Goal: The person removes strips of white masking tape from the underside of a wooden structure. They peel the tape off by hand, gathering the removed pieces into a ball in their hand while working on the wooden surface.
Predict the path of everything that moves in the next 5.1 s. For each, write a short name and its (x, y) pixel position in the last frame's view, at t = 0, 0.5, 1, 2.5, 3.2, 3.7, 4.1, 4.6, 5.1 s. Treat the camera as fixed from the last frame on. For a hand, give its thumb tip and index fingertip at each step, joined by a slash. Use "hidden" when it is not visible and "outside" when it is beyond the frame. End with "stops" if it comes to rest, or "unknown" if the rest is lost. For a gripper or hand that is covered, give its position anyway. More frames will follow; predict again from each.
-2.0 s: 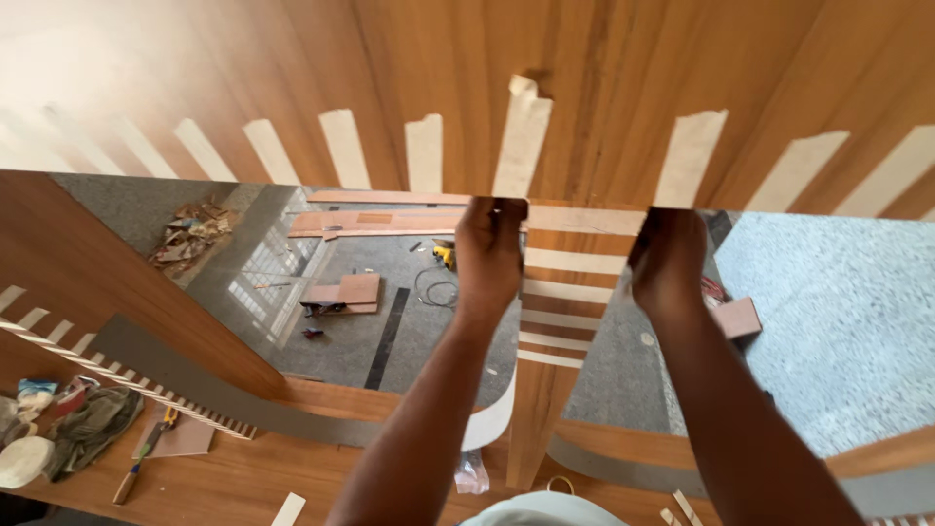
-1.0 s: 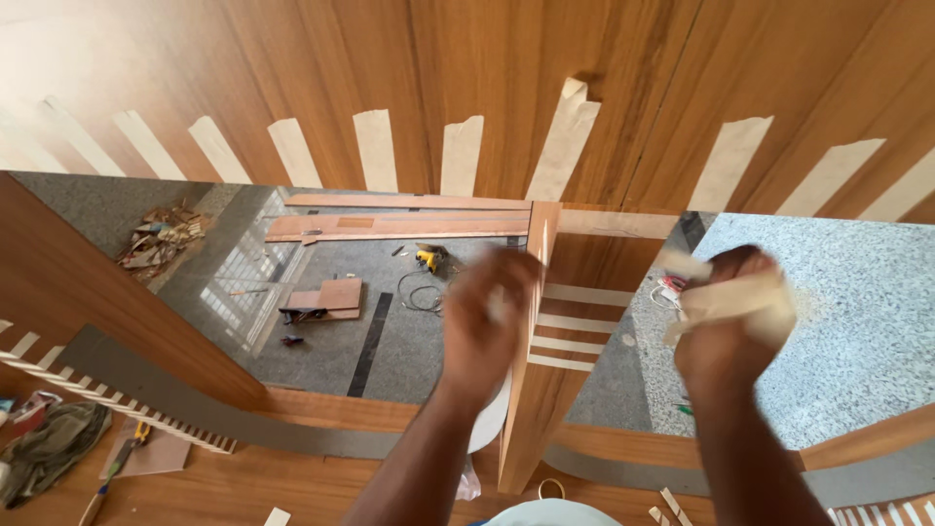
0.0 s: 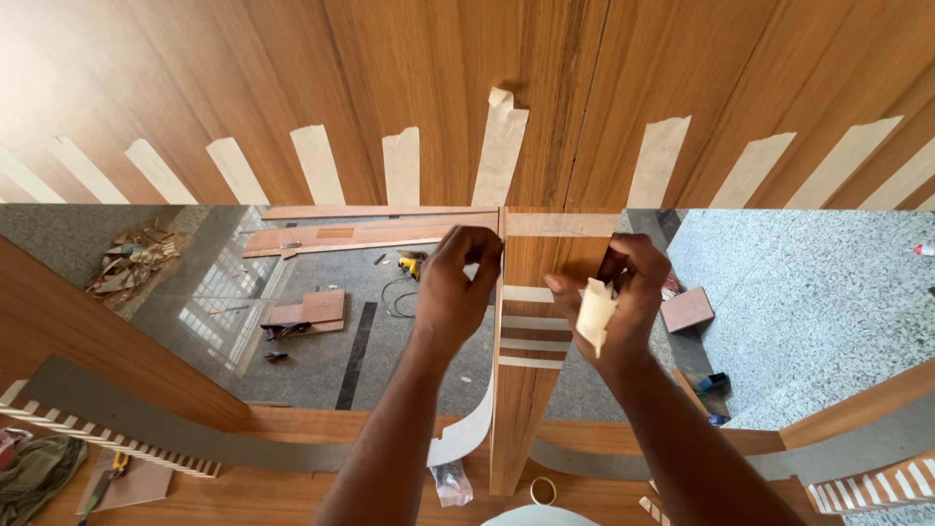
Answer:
crumpled wad of masking tape: (595, 314) (641, 320) hidden (759, 273) (568, 430) (747, 285) (643, 418) (694, 370) (735, 297)
masking tape strip: (532, 294) (611, 301) hidden hidden hidden hidden hidden hidden hidden
masking tape strip: (533, 345) (533, 345) (533, 345) (533, 345) (546, 378) hidden hidden hidden hidden
masking tape strip: (530, 362) (530, 362) (530, 362) (530, 362) (530, 362) (530, 362) (512, 374) hidden hidden
left hand: (492, 248)/(492, 243) (457, 272)/(481, 282) (473, 268)/(485, 260) (496, 312)/(501, 305) (476, 379)/(486, 374) (487, 337)/(494, 326) (481, 369)/(480, 366) (465, 330)/(468, 319) (516, 261)/(507, 230)
right hand: (549, 275)/(611, 245) (623, 287)/(611, 292) (644, 210)/(619, 212) (717, 251)/(696, 275) (577, 398)/(563, 376) (680, 264)/(666, 274) (595, 367)/(604, 366) (645, 353)/(643, 372) (678, 275)/(677, 296)

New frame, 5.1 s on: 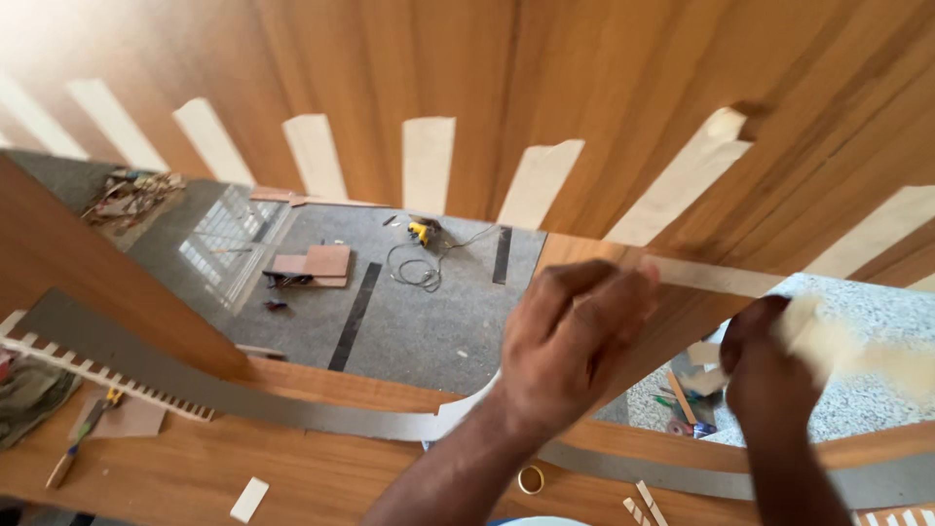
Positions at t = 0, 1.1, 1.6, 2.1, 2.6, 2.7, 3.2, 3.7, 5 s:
crumpled wad of masking tape: (833, 348) (803, 419) (800, 409) (793, 401) (835, 429) (831, 426) (801, 404) (799, 392) (806, 392)
left hand: (642, 296)/(643, 259) (633, 268)/(650, 250) (644, 264)/(654, 238) (655, 257)/(657, 247) (677, 291)/(661, 279) (680, 289)/(650, 263) (640, 275)/(651, 253) (636, 277)/(638, 268) (662, 282)/(652, 284)
right hand: (766, 311)/(759, 333) (722, 300)/(763, 301) (712, 299)/(756, 295) (712, 298)/(751, 299) (740, 299)/(782, 307) (742, 303)/(783, 310) (725, 298)/(766, 292) (708, 294)/(755, 286) (707, 307)/(765, 289)

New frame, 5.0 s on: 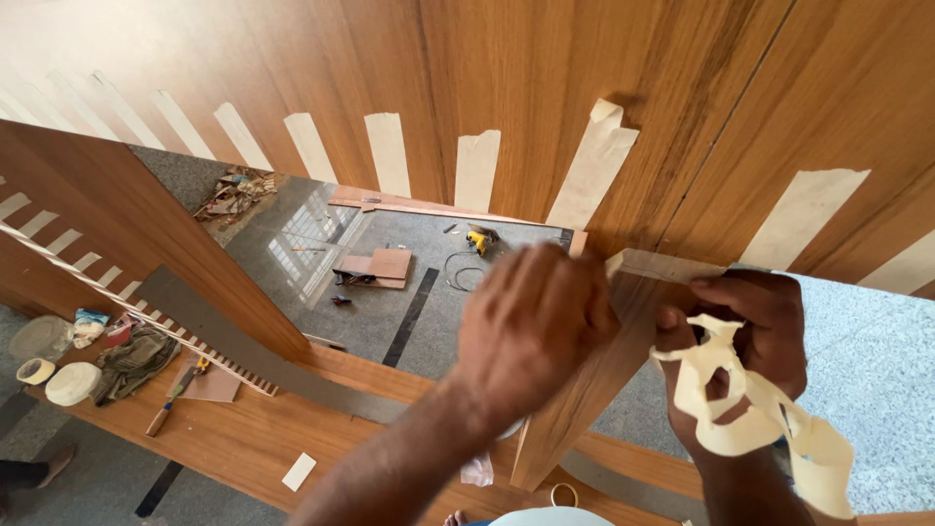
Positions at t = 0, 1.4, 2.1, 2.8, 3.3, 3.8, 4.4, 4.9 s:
crumpled wad of masking tape: (742, 402) (903, 415) (702, 387) (559, 297) (532, 290) (484, 375) (510, 281) (510, 294)
long masking tape strip with curled end: (592, 168) (592, 168) (599, 198) hidden hidden hidden hidden hidden
left hand: (606, 283)/(595, 284) (844, 398)/(843, 367) (568, 220)/(558, 202) (462, 245)/(453, 228) (430, 176)/(431, 136) (470, 205)/(465, 183) (486, 291)/(477, 284) (449, 160)/(446, 131)
right hand: (657, 313)/(711, 298) (715, 365)/(730, 328) (632, 354)/(582, 320) (503, 261)/(481, 255) (492, 275)/(457, 264) (508, 294)/(503, 277) (528, 249)/(513, 242) (519, 267)/(518, 231)

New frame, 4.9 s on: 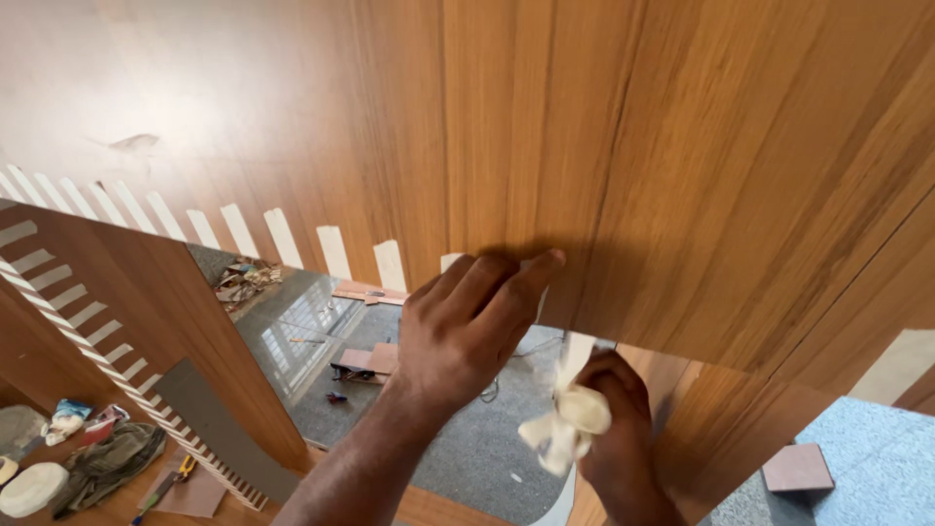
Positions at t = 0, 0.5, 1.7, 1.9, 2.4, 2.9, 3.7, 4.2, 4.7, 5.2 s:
crumpled wad of masking tape: (567, 416) (552, 379) (521, 363) (470, 435) (505, 393) (548, 338) (545, 332) (549, 330) (533, 338) (508, 405)
masking tape strip: (539, 304) (551, 273) hidden hidden hidden hidden hidden hidden hidden hidden
masking tape strip: (451, 263) (451, 263) (451, 263) (451, 263) (451, 263) (451, 263) hidden hidden (440, 316) (467, 324)
left hand: (539, 284)/(545, 258) (537, 291)/(548, 276) (486, 298)/(483, 272) (489, 297)/(483, 267) (470, 307)/(483, 274) (468, 279)/(470, 249) (482, 279)/(486, 260) (470, 291)/(468, 271) (451, 324)/(459, 313) (469, 351)/(466, 348)
right hand: (577, 388)/(573, 348) (587, 325)/(575, 317) (474, 359)/(500, 359) (450, 433)/(492, 415) (523, 299)/(517, 275) (519, 306)/(528, 298) (521, 298)/(527, 287) (520, 309)/(533, 288) (502, 318)/(510, 280) (492, 358)/(499, 334)

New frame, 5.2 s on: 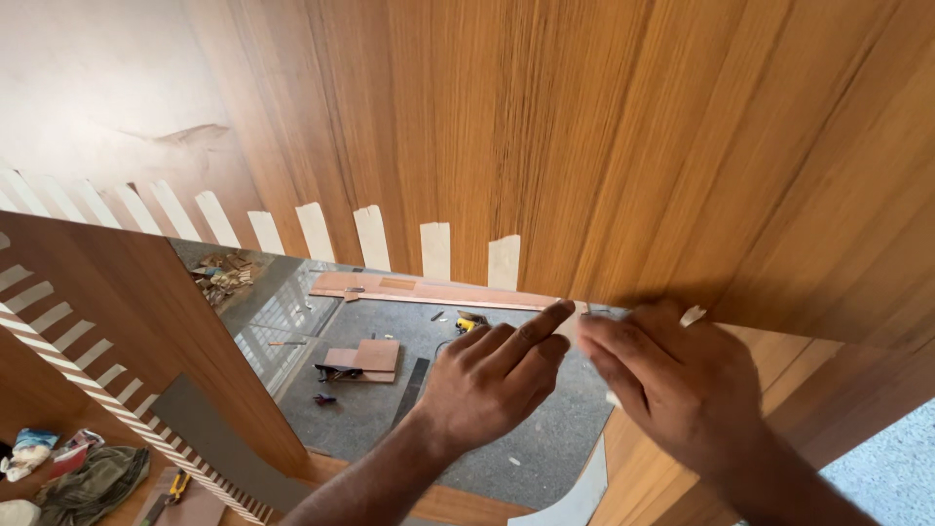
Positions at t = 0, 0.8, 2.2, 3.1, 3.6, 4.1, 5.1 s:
crumpled wad of masking tape: (614, 397) (603, 344) (527, 344) (474, 382) (470, 320) (440, 292) (425, 261)
masking tape strip: (435, 251) (435, 251) (435, 251) (415, 281) hidden hidden hidden
masking tape strip: (371, 238) (371, 238) (371, 238) (371, 238) (371, 238) (363, 249) (357, 345)
left hand: (551, 347)/(549, 345) (575, 363)/(584, 351) (488, 358)/(483, 356) (421, 266)/(414, 235) (348, 261)/(347, 249) (350, 243)/(343, 217) (363, 348)/(338, 363)
right hand: (587, 353)/(592, 328) (611, 291)/(614, 283) (526, 288)/(522, 277) (472, 309)/(432, 348) (459, 274)/(461, 265) (429, 300)/(422, 271) (408, 309)/(358, 281)

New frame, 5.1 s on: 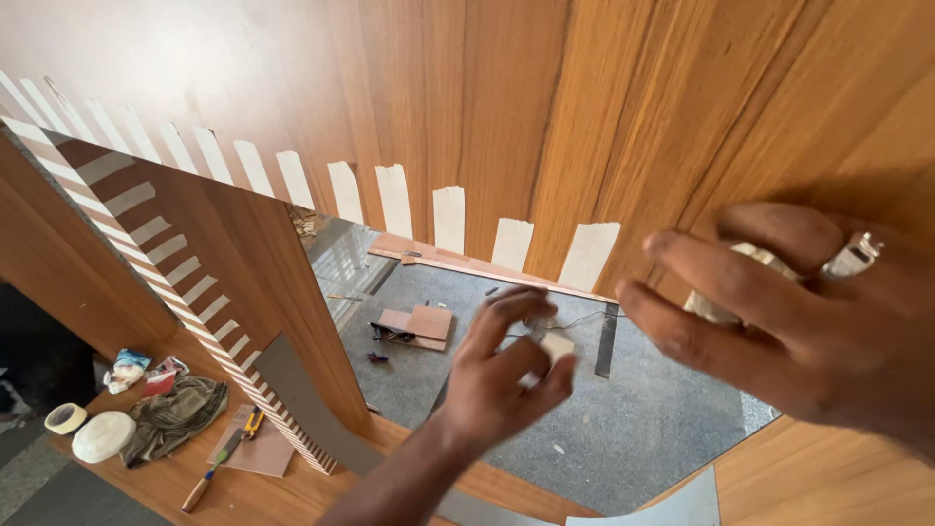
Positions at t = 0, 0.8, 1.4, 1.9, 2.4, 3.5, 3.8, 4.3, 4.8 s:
crumpled wad of masking tape: (735, 285) (680, 318) (663, 364) (632, 355) (607, 349) hidden hidden (621, 325) (631, 242)
masking tape strip: (589, 256) (565, 262) (559, 264) (544, 289) (582, 334) hidden hidden hidden hidden
masking tape strip: (511, 244) (511, 244) (511, 244) (511, 244) (511, 244) (527, 283) (522, 278) hidden hidden
masking tape strip: (449, 219) (449, 219) (449, 219) (449, 219) (449, 219) (449, 219) (449, 219) (449, 219) (481, 211)
left hand: (570, 354)/(537, 364) (555, 232)/(562, 215) (544, 291)/(558, 271) (555, 318)/(561, 317) (534, 388)/(565, 376) (537, 307)/(527, 293) (514, 302)/(513, 292) (480, 271)/(483, 264) (491, 228)/(478, 207)
right hand: (678, 332)/(635, 293) (684, 306)/(646, 288) (660, 328)/(626, 315) (623, 321)/(563, 284) (638, 354)/(620, 319) (636, 350)/(624, 272) (565, 311)/(521, 280) (582, 340)/(619, 295) (577, 263)/(555, 237)

